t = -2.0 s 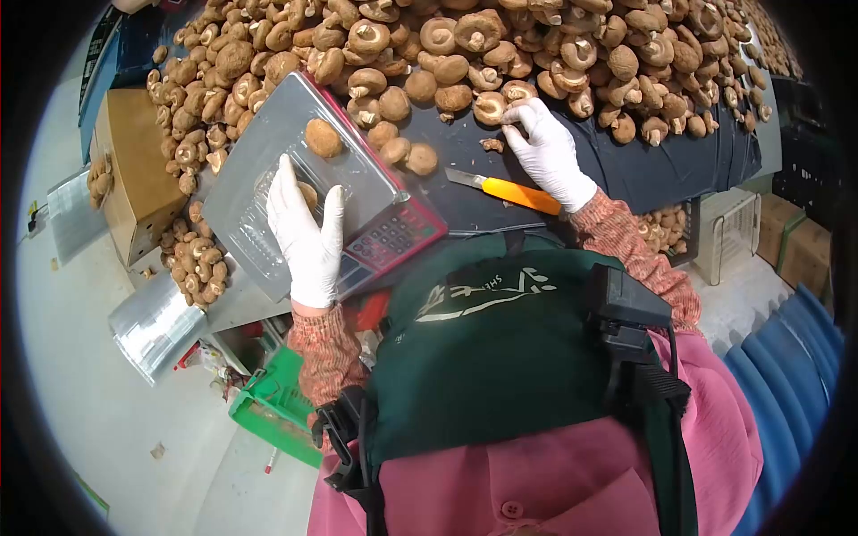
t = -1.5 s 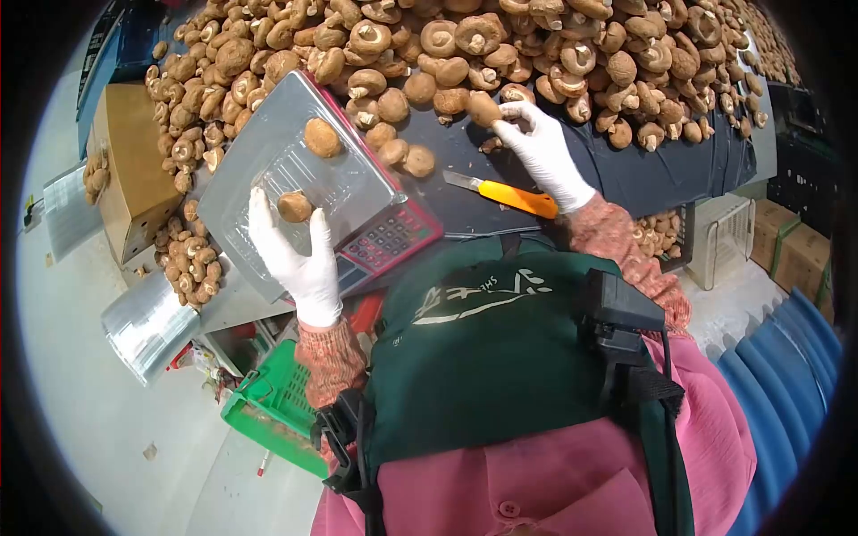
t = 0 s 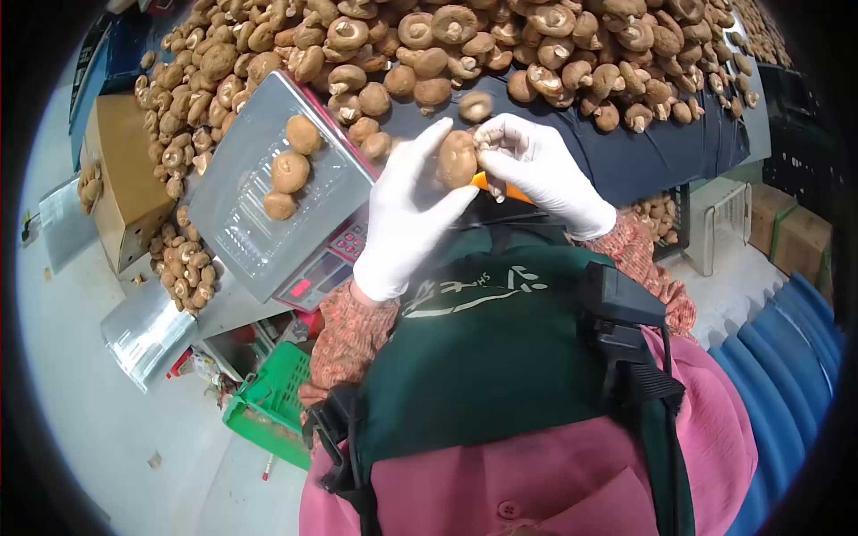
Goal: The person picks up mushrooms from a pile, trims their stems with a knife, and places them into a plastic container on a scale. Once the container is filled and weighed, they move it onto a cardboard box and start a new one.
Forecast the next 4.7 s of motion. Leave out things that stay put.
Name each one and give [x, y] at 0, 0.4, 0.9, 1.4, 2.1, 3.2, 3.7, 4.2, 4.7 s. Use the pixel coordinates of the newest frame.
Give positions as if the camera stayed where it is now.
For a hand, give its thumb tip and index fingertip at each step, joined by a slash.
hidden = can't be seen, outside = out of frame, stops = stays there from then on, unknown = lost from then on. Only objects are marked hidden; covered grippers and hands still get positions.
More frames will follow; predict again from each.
oblong tan mushroom: hidden hidden hidden hidden hidden hidden [672, 57] [308, 157] [255, 187]
left hand: [468, 195]/[444, 126] [488, 197]/[476, 152] [491, 187]/[481, 149] [552, 111]/[541, 86] [509, 99]/[474, 49] [531, 124]/[520, 104] [516, 141]/[512, 105] [265, 246]/[226, 229] [231, 254]/[195, 235]
right hand: [478, 156]/[472, 152] [618, 154]/[624, 134] [588, 45]/[597, 6] [596, 79]/[572, 39] outside [645, 44]/[653, 12] [700, 66]/[660, 40] [303, 185]/[276, 145] [308, 161]/[289, 149]

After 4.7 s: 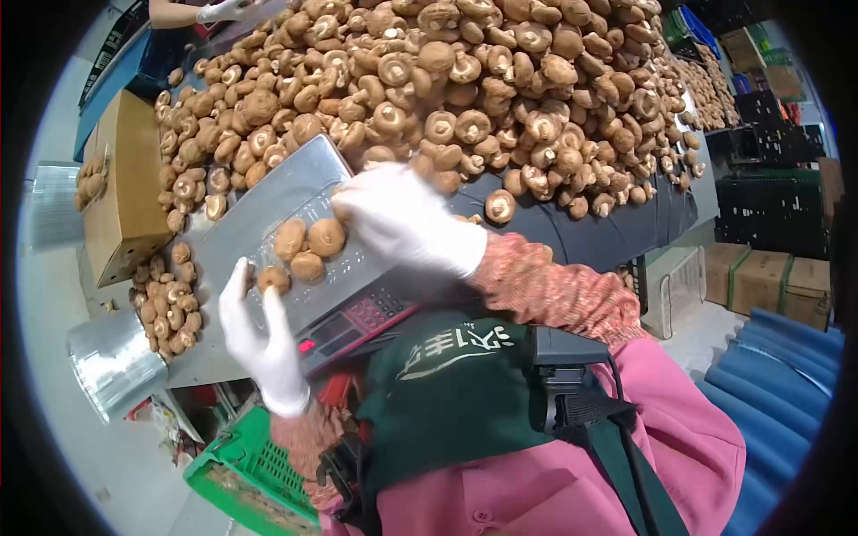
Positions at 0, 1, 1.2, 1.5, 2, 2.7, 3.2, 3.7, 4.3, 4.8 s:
dark brown mushroom: hidden hidden hidden hidden [477, 191] [519, 243] [545, 244] hidden hidden hidden
left hand: [274, 291]/[239, 263] [368, 223]/[369, 184] [479, 222]/[472, 190] [473, 237]/[465, 212] [474, 244]/[468, 222] [469, 269]/[467, 246] [471, 272]/[470, 249] [481, 279]/[476, 255] [474, 281]/[465, 257] [473, 275]/[463, 253]
right hand: [361, 222]/[345, 207] [604, 181]/[609, 160] [547, 167]/[567, 121] [498, 175]/[497, 140] [496, 211]/[500, 190] [563, 252]/[565, 234] [539, 256]/[546, 231] [563, 252]/[565, 226] [436, 181]/[431, 172] [435, 180]/[436, 157]

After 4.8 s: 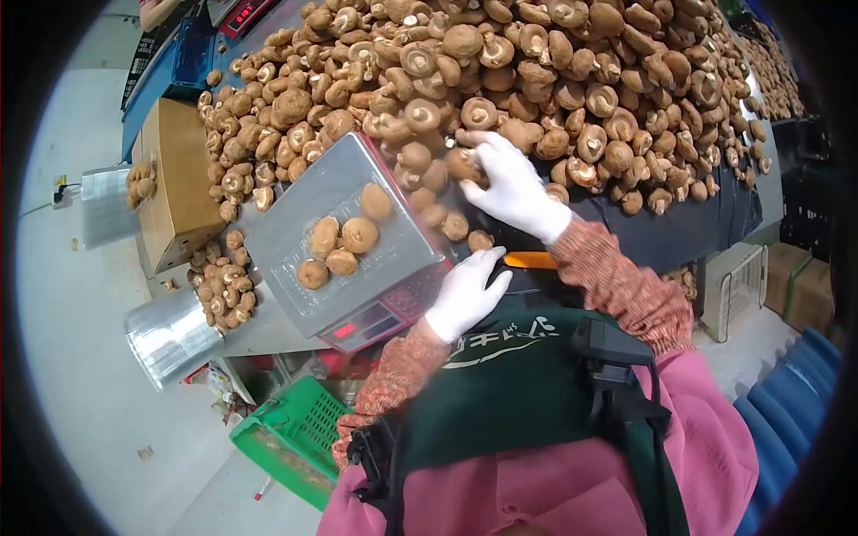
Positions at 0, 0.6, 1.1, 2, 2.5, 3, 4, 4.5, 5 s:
long-stemmed mushroom: [480, 241] [480, 241] [480, 241] [480, 241] [480, 241] [480, 241] [480, 241] [480, 241] [486, 224]
large tan mushroom: hidden [522, 187] [517, 185] [349, 206] stops
short-stemmed mushroom: [555, 194] [555, 194] [555, 194] [555, 194] [555, 194] [555, 194] [507, 243] [288, 279] [303, 282]
left hand: [507, 275]/[500, 250] [517, 278]/[513, 250] [502, 259]/[493, 222] [372, 213]/[325, 195] [327, 281]/[292, 266] [472, 291]/[446, 239] [518, 284]/[490, 230] [313, 282]/[277, 281] [328, 290]/[298, 276]
right hand: [468, 176]/[468, 151] [633, 264]/[634, 243] [533, 190]/[523, 176] [541, 225]/[530, 213] [574, 212]/[568, 197] [596, 282]/[584, 278] [521, 250]/[510, 239] [543, 234]/[534, 222] [492, 230]/[482, 228]

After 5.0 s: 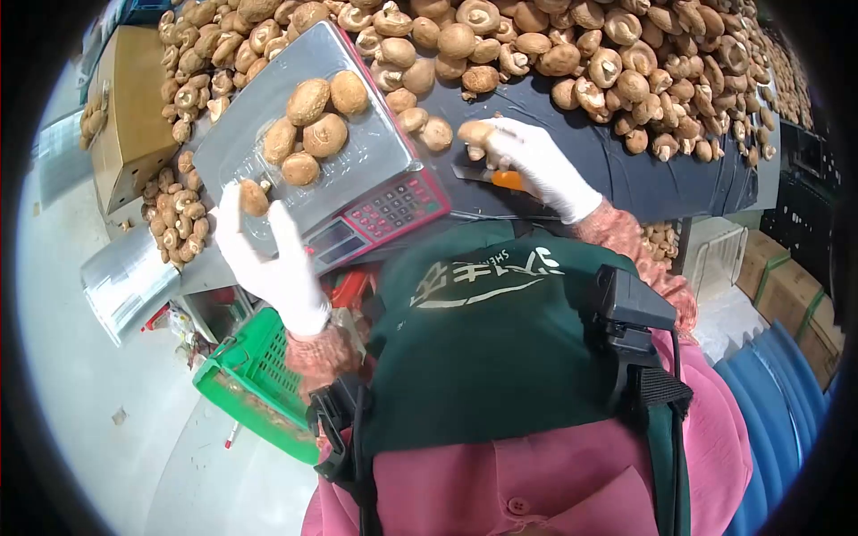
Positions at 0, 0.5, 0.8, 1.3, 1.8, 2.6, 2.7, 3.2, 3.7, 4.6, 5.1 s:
long-stemmed mushroom: [476, 133] [449, 178] [239, 205] [240, 169] stops
pale brown mushroom: [434, 133] [434, 133] [434, 133] [441, 130] [425, 162] [378, 196] [437, 207] hidden hidden hidden hidden
spotted brown mushroom: hidden hidden hidden hidden hidden hidden hidden [591, 95] [591, 95] [591, 95] [609, 133]
left hand: [278, 203]/[241, 185] [444, 211]/[423, 150] [254, 214]/[219, 210] [229, 190]/[205, 183] [429, 194]/[394, 137] [369, 209]/[348, 174] [429, 214]/[412, 180] [451, 227]/[448, 194] [437, 217]/[437, 190] [462, 212]/[463, 184] [472, 213]/[477, 188]
right hand: [486, 137]/[471, 137] [463, 151]/[436, 189] [478, 139]/[462, 150] [445, 145]/[443, 111] [465, 146]/[421, 172] [422, 231]/[392, 172] [443, 232]/[413, 195] [589, 189]/[593, 161] [501, 83]/[488, 94] [603, 144]/[614, 126] [639, 143]/[617, 126]

